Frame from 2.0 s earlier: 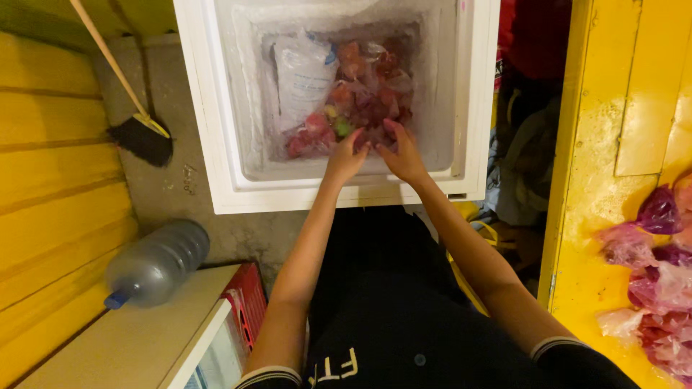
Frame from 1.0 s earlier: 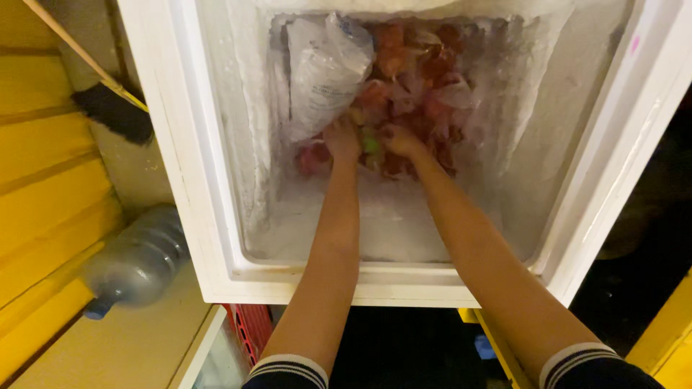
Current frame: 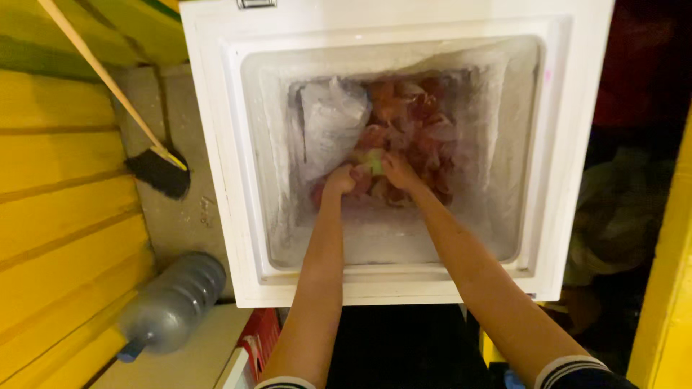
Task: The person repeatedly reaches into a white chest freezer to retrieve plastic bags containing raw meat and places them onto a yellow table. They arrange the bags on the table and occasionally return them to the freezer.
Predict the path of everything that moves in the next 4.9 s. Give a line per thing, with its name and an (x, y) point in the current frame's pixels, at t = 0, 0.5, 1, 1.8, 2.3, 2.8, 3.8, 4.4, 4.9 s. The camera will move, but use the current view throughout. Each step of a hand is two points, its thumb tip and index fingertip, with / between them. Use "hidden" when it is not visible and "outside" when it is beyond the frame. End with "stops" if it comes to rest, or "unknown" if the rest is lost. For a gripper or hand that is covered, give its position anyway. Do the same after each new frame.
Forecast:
green-tied bag with yellowish contents: (373, 162) (420, 189) (510, 234) (629, 323) outside outside outside stops
clear bag of pink meat: (358, 177) (375, 201) (452, 230) (614, 317) outside outside outside stops
left hand: (364, 167)/(360, 168) (364, 216)/(359, 210) (442, 254)/(439, 243) (667, 364)/(657, 358) outside outside outside (497, 355)/(510, 336) (390, 253)/(385, 230)
right hand: (379, 155)/(377, 152) (468, 212)/(446, 201) (574, 308)/(563, 309) outside outside outside outside (510, 348)/(546, 313) (407, 262)/(416, 229)

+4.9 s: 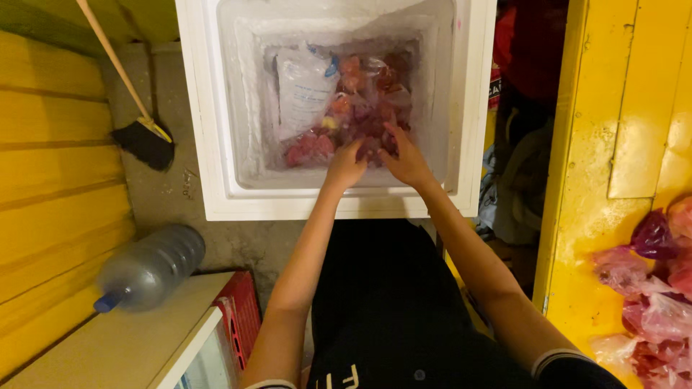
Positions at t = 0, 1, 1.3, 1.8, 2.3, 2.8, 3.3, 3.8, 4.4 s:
bunch of clear bags of red meat: hidden hidden (362, 143) (362, 146) (347, 144) (350, 142) (385, 150) (417, 158) (473, 199)
clear bag of dark red meat: hidden hidden (389, 145) (386, 153) (381, 142) (405, 151) (444, 163) (464, 182) (485, 239)
left hand: (368, 154)/(365, 137) (362, 146)/(355, 144) (361, 148)/(353, 147) (357, 145)/(348, 145) (342, 140)/(337, 145) (328, 136)/(334, 138) (359, 138)/(378, 137) (392, 139)/(413, 142) (457, 174)/(474, 187)
right hand: (380, 153)/(386, 125) (370, 150)/(372, 140) (371, 146)/(380, 137) (372, 154)/(381, 151) (374, 135)/(380, 130) (428, 147)/(412, 140) (465, 165)/(460, 147) (485, 185)/(480, 166) (502, 250)/(504, 233)

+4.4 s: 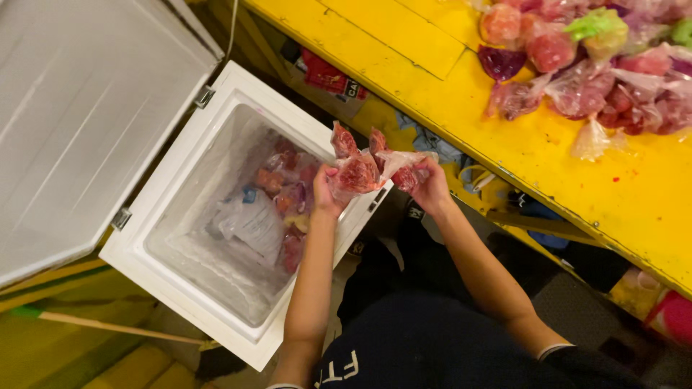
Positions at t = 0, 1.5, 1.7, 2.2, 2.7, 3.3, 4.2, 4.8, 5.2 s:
clear bag of pink meat: (551, 50) (551, 50) (551, 50) (524, 97) outside outside outside hidden hidden
bunch of clear bags of red meat: (356, 168) outside outside outside outside outside outside hidden hidden
clear bag of dark red meat: (403, 173) outside outside (690, 48) outside hidden hidden hidden hidden
left hand: (333, 168)/(354, 160) outside outside (612, 69)/(592, 56) outside (618, 75)/(640, 40) (375, 209)/(359, 187) (303, 268)/(280, 255) (291, 264)/(268, 255)
right hand: (419, 164)/(407, 155) outside outside outside outside (644, 80)/(680, 46) (388, 207)/(374, 177) (307, 271)/(284, 252) (284, 263)/(259, 253)

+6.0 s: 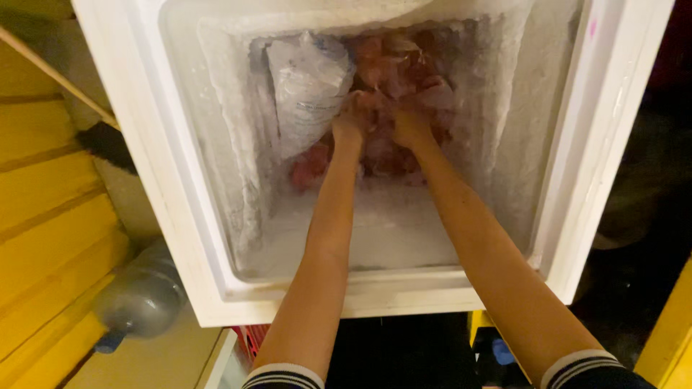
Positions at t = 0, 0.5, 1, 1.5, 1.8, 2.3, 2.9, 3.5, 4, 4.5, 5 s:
clear bag of orange meat: (361, 104) (361, 117) (345, 135) (366, 187) (366, 244) (367, 234) (425, 252) (588, 330) outside outside outside
clear bag of yellow-orange meat: (373, 71) (373, 71) (389, 136) (412, 164) (433, 239) (439, 255) (502, 285) (637, 385) outside outside outside
left hand: (370, 120)/(360, 91) (357, 125)/(348, 105) (348, 134)/(338, 130) (338, 185)/(346, 188) (353, 268)/(350, 237) (374, 288)/(353, 235) (420, 312)/(432, 262) outside/(653, 370) outside outside outside
right hand: (382, 127)/(381, 95) (377, 116)/(379, 109) (390, 123)/(398, 119) (474, 163)/(445, 160) (496, 259)/(479, 242) (490, 292)/(471, 258) (546, 334)/(543, 290) outside outside outside outside

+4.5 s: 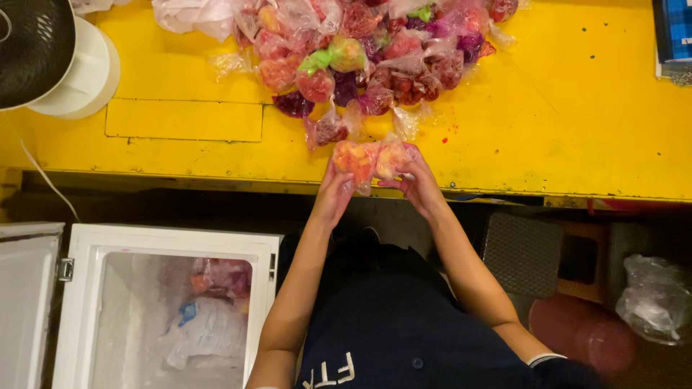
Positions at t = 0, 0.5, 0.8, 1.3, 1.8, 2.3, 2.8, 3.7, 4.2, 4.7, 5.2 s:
clear bag of orange meat: (355, 161) (365, 109) (353, 26) (385, 50) stops
clear bag of yellow-orange meat: (391, 158) (402, 113) (406, 22) (426, 25) stops
clear bag with pale yellow contents: (233, 332) (233, 332) (233, 332) (233, 332) (233, 332) (233, 332) (233, 332) (233, 332) (233, 332) (235, 324) (243, 322)
bunch of red and purple meat bags: hidden hidden hidden hidden hidden hidden hidden (242, 301) (242, 301) (260, 295) (271, 290)
left hand: (349, 172)/(346, 145) (372, 103)/(364, 93) (370, 37)/(351, 4) (389, 90)/(383, 55) (364, 122)/(351, 90) (263, 216)/(234, 199) (197, 326)/(159, 326) (228, 363)/(200, 372) (261, 326)/(256, 325) (266, 324)/(262, 326) (267, 317)/(262, 318)
right hand: (401, 166)/(396, 142) (415, 113)/(418, 96) (415, 42)/(437, 11) (395, 94)/(411, 57) (370, 124)/(381, 79) (284, 205)/(259, 169) (219, 308)/(172, 291) (233, 333)/(193, 330) (255, 307)/(246, 298) (270, 299)/(254, 290) (277, 297)/(269, 294)

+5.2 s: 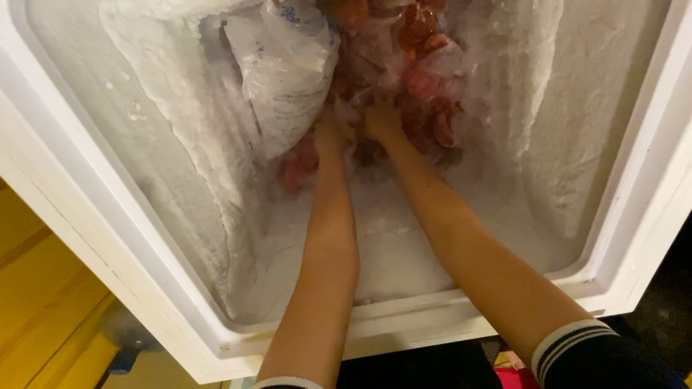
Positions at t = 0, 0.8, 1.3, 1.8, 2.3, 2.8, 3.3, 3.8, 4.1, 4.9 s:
clear bag with pale yellow contents: (346, 124) (359, 186) (367, 227) (372, 241) (389, 218) (572, 238) outside outside outside outside
bunch of red and purple meat bags: (373, 108) (402, 160) (437, 215) (481, 294) outside hidden outside outside outside outside
left hand: (348, 142)/(338, 125) (357, 168)/(354, 147) (359, 191)/(358, 151) (354, 193)/(355, 171) (369, 175)/(376, 153) (500, 174)/(515, 136) outside outside outside outside
right hand: (362, 122)/(361, 101) (401, 144)/(395, 135) (451, 197)/(437, 175) (509, 269)/(507, 233) outside unknown

